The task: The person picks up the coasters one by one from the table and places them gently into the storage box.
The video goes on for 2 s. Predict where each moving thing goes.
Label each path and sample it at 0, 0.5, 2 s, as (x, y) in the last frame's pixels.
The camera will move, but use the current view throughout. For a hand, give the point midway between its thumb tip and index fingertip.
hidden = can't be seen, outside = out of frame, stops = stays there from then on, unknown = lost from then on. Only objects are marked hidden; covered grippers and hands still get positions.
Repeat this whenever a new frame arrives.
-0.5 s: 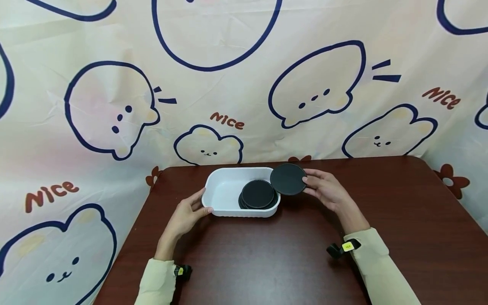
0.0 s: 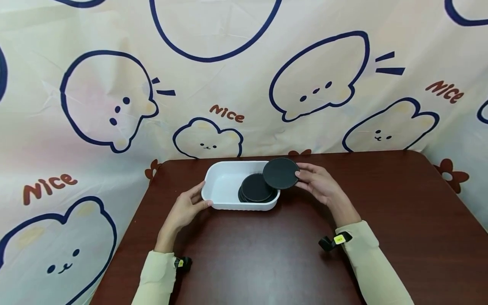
round black coaster: (281, 174) (272, 175) (258, 182)
right hand: (291, 167) (282, 169) (262, 173)

